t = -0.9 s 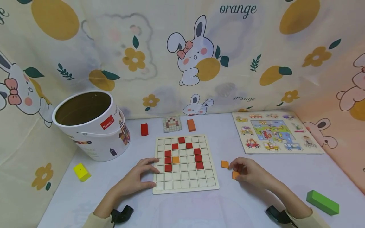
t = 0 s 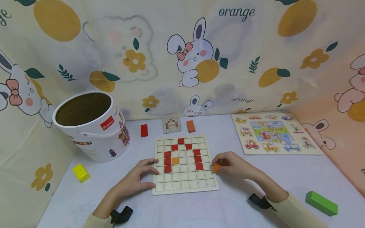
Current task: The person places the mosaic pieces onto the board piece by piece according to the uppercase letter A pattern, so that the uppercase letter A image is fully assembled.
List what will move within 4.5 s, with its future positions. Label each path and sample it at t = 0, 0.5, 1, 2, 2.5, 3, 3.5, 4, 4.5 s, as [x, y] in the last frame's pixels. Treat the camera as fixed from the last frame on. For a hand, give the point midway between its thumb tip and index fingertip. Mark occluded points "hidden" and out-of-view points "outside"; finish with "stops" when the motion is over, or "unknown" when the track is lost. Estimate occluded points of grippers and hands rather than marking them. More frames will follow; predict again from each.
orange square mosaic tile: [216, 168] [184, 159] stops
orange square mosaic tile: [224, 165] [224, 165] [224, 165] [224, 165] [224, 165] [225, 165] [216, 158] [192, 157] [190, 159]
right hand: [217, 168] [186, 158] [184, 159] [226, 161] [226, 163] [225, 165] [217, 160] [193, 156] [192, 158]

